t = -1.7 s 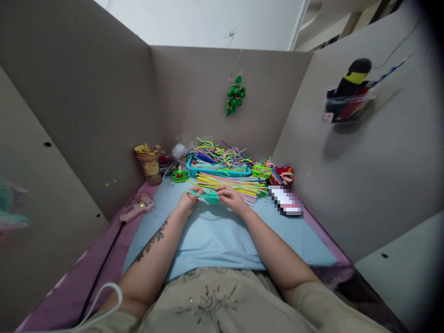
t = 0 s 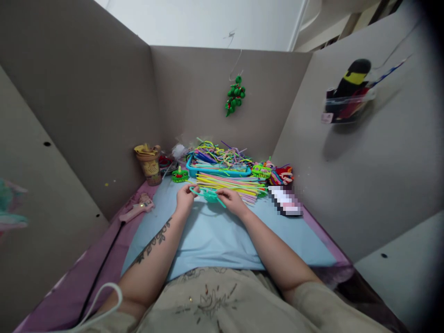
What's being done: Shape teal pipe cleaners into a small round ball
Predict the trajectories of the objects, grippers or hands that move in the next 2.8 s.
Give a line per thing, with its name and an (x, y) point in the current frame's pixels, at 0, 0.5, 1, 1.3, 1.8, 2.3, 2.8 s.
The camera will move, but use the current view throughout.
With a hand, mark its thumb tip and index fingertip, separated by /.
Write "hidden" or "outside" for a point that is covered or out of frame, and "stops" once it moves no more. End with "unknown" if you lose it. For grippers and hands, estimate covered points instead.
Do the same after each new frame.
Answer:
left hand: (200, 187)/(198, 186) (201, 189)/(198, 184) (198, 186)/(197, 184) (194, 183)/(192, 183) (201, 188)/(199, 187) (202, 188)/(199, 188) (209, 192)/(203, 188)

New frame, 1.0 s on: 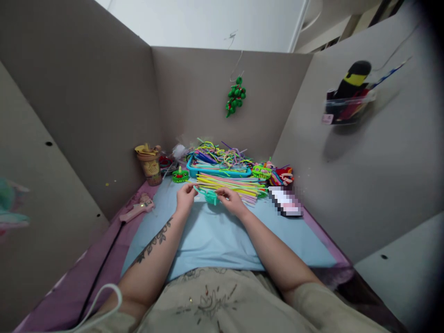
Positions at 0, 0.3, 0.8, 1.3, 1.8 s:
left hand: (198, 186)/(197, 185) (194, 184)/(192, 183) (202, 188)/(199, 188) (202, 188)/(199, 188) (209, 192)/(204, 188)

